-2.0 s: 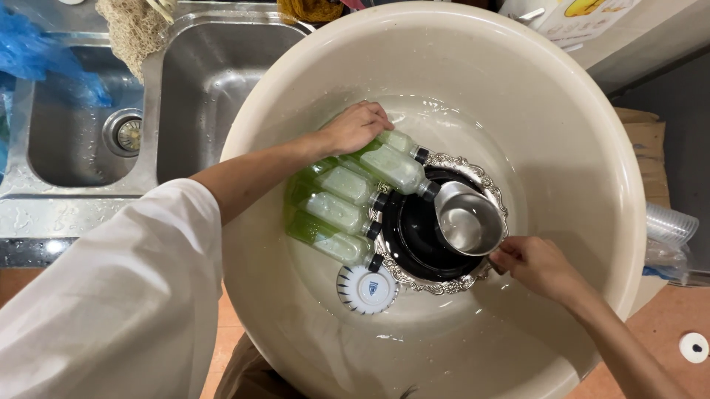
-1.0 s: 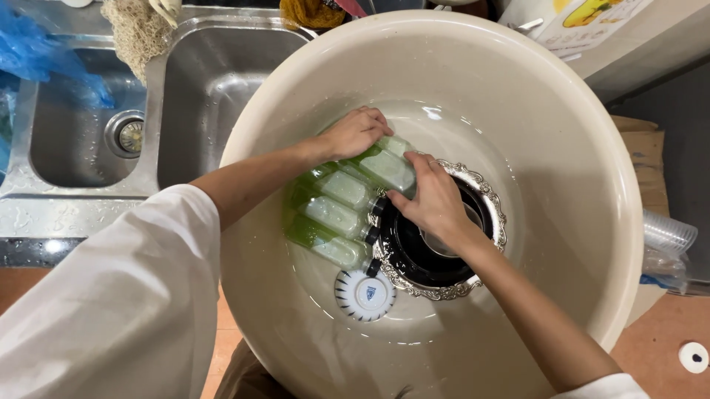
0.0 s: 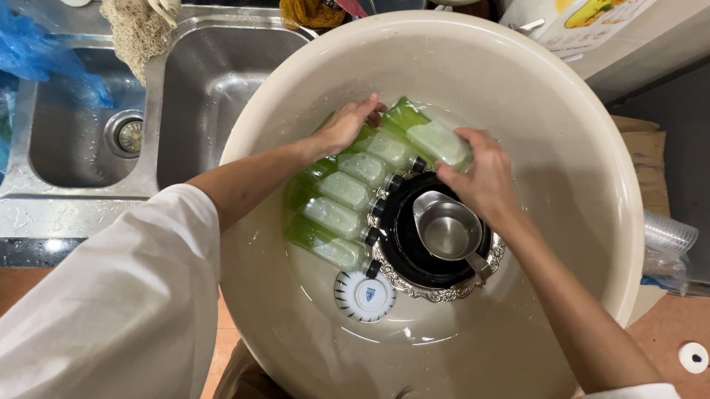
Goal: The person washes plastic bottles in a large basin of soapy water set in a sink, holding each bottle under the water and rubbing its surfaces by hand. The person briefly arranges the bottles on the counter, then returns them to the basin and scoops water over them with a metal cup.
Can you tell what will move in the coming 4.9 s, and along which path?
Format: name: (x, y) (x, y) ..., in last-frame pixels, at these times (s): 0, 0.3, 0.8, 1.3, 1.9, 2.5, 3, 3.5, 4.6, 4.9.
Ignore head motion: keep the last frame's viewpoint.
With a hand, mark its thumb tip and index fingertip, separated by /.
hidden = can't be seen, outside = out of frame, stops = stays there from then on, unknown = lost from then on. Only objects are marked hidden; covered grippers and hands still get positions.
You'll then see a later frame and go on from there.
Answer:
plastic bottle of green liquid with black cap: (430, 136) (433, 126) (421, 130) (417, 132) (419, 138) stops
steel pitcher with handle: (448, 228) (448, 228) (448, 228) (448, 228) (448, 228) (449, 226) (478, 203) (498, 150) (482, 129) (464, 126)
left hand: (373, 94)/(386, 112) (379, 101)/(386, 122) (384, 108)/(382, 133) (384, 128)/(402, 114) (394, 137)/(432, 127) (391, 137)/(430, 126) (384, 136)/(427, 128) stops
right hand: (438, 167)/(458, 132) (444, 154)/(460, 122) (430, 153)/(443, 124) (423, 155)/(437, 125) (425, 150)/(436, 127) (470, 240)/(476, 229) (506, 212)/(505, 195) (527, 165)/(522, 156) (513, 132)/(514, 125) (490, 134)/(490, 112)

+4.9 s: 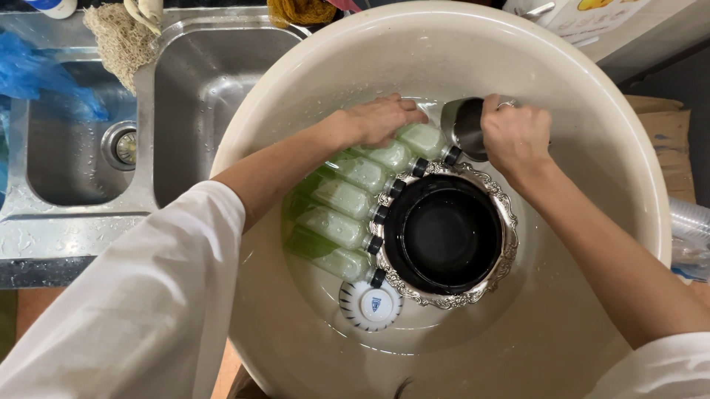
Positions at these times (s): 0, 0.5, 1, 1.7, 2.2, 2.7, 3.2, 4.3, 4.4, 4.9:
plastic bottle of green liquid with black cap: (418, 137) (420, 133) (422, 126) (421, 128) (417, 130) (418, 135) (408, 132) (409, 132) (405, 128) (406, 127)
left hand: (384, 137)/(427, 121) (385, 132)/(429, 115) (388, 127)/(431, 107) (384, 129)/(429, 110) (387, 132)/(429, 112) (386, 137)/(426, 114) (374, 104)/(419, 79) (348, 124)/(361, 109) (357, 121)/(362, 113) (358, 129)/(360, 122)
right hand: (499, 125)/(498, 101) (487, 118)/(490, 111) (491, 115)/(504, 107) (488, 141)/(499, 102) (490, 135)/(498, 110) (496, 142)/(503, 123) (503, 143)/(512, 123) (460, 155)/(465, 127) (437, 147)/(443, 114) (431, 154)/(440, 120)

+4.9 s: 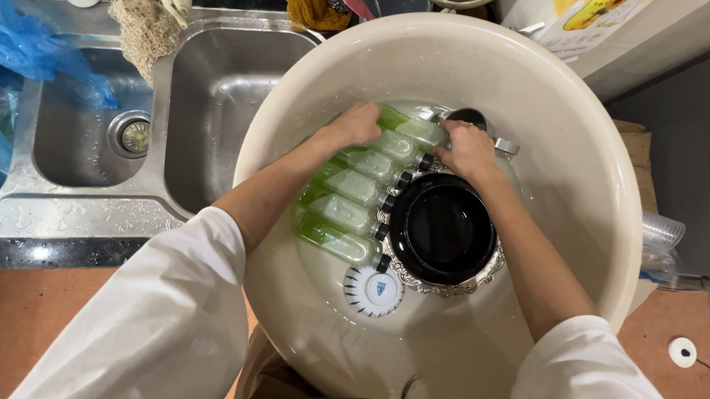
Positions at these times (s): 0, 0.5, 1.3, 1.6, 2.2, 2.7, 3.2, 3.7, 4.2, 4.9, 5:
left hand: (369, 128)/(370, 123) (365, 128)/(367, 124) (288, 206)/(314, 182) (243, 206)/(263, 185) (276, 221)/(294, 202) (284, 218)/(297, 201) (281, 218)/(294, 204) (284, 218)/(292, 206) (289, 219)/(294, 210) (399, 309)/(411, 303) (423, 339)/(420, 347)
right hand: (435, 153)/(444, 124) (472, 149)/(476, 143) (417, 322)/(423, 325) (417, 318)/(416, 325) (421, 322)/(424, 318) (404, 271)/(391, 266) (402, 269)/(388, 264) (421, 317)/(421, 320) (417, 282)/(400, 280) (421, 314)/(421, 322) (427, 309)/(422, 314)

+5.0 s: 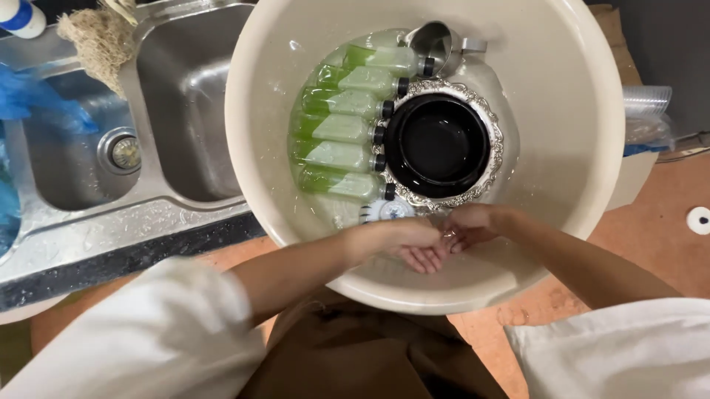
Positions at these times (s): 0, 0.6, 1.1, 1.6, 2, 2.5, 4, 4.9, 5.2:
small footed steel cup: hidden hidden hidden hidden hidden hidden (438, 225) (381, 125) (409, 131)
left hand: (443, 248)/(442, 258) (365, 148)/(365, 143) (321, 143)/(311, 150) (155, 143)/(59, 23) unknown
right hand: (441, 229)/(437, 236) (394, 147)/(378, 144) (335, 117)/(349, 118) (170, 37)/outside outside outside (457, 215)/(455, 216) (386, 85)/(387, 84) (422, 112)/(422, 110)

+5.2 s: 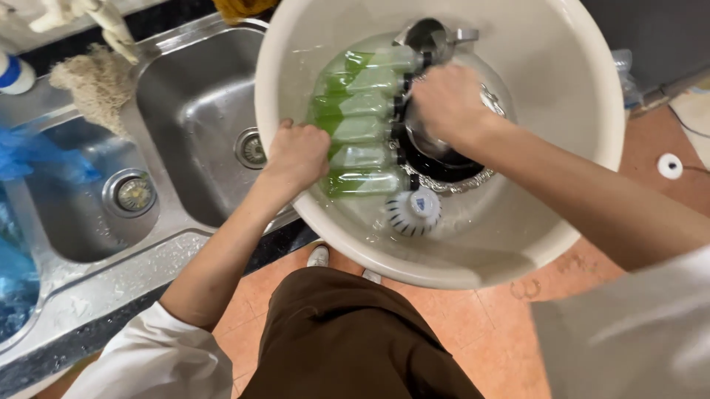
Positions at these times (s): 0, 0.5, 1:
small footed steel cup: (426, 129) (470, 212) (460, 214)
left hand: (316, 161)/(313, 158) (319, 161)/(317, 158) (395, 223)/(428, 212)
right hand: (435, 109)/(434, 107) (487, 201)/(487, 193) (476, 200)/(476, 194)

